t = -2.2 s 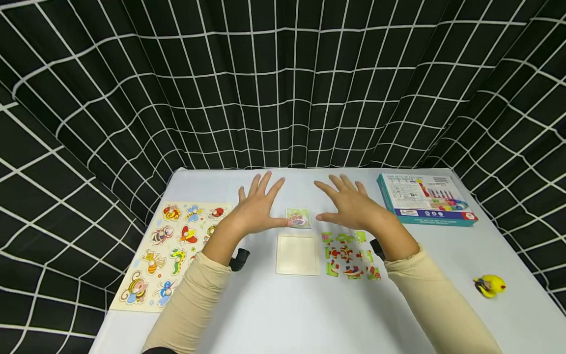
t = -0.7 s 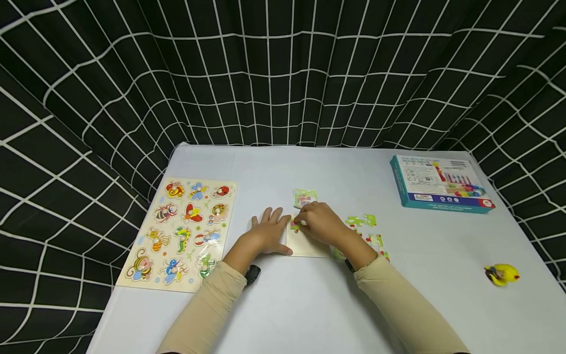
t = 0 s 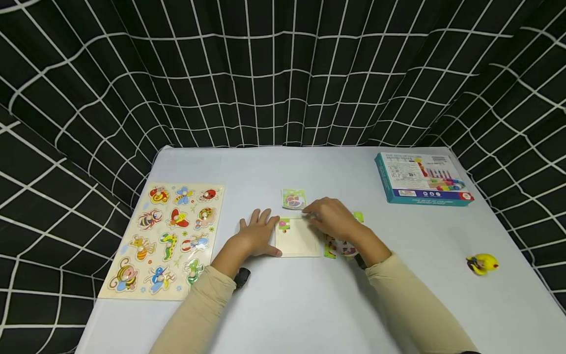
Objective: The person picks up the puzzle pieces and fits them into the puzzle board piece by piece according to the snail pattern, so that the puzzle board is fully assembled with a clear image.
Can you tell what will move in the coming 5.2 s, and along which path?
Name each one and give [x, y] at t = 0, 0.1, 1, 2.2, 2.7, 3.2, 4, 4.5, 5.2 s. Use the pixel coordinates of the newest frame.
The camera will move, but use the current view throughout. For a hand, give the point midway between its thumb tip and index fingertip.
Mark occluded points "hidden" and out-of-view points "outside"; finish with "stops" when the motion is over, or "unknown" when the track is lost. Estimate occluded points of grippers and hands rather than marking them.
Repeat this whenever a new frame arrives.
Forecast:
green edge puzzle piece: hidden hidden [330, 217] [297, 223] stops
light green corner puzzle piece: [358, 216] [358, 216] [358, 216] [358, 216] [357, 219] [357, 217] [308, 224] stops
right hand: [312, 219] [326, 216] [337, 218] [313, 224] [363, 219] [361, 219] [315, 227] [314, 227] [337, 238]

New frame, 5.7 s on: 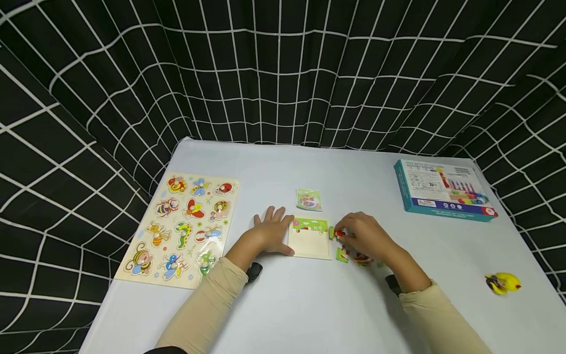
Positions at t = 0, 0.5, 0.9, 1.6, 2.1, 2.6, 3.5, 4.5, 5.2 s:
green and red edge puzzle piece: [337, 233] [301, 234] stops
red snail shell center puzzle piece: hidden hidden hidden hidden [358, 240] [347, 239] [307, 234] stops
green edge puzzle piece with red tab: [376, 243] [376, 243] [376, 243] [376, 243] [376, 243] [376, 243] [376, 243] [378, 242] [355, 237]
right hand: [342, 237] [308, 237] [306, 237] [333, 238] [363, 241] [354, 240] [316, 240] [385, 245] [361, 241]

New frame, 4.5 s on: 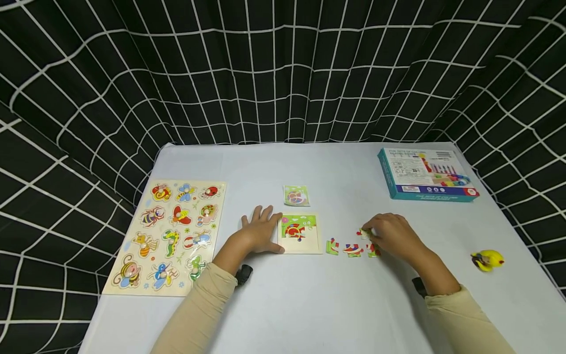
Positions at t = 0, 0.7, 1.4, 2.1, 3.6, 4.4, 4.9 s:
green edge puzzle piece with red tab: [365, 233] [343, 230] [310, 232] stops
green corner puzzle piece with red tip: [332, 247] [332, 247] hidden hidden [332, 247] [288, 243] [288, 243]
right hand: [374, 235] [350, 233] [317, 234] [317, 233] [339, 249] [296, 244] [295, 245]

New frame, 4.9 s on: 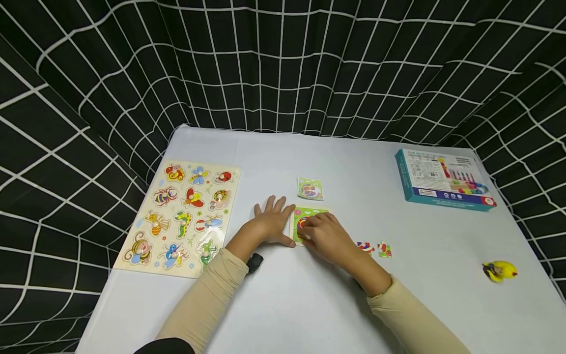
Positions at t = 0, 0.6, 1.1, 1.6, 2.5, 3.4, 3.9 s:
red striped edge puzzle piece: [365, 247] [365, 247] [365, 248] [348, 243] [311, 236] stops
green and orange corner puzzle piece: [385, 250] [385, 250] [385, 250] [385, 250] [385, 250] [387, 249] [364, 245]
right hand: [307, 239] [342, 245] [371, 252] [355, 247] [317, 241] [389, 252] [375, 248]

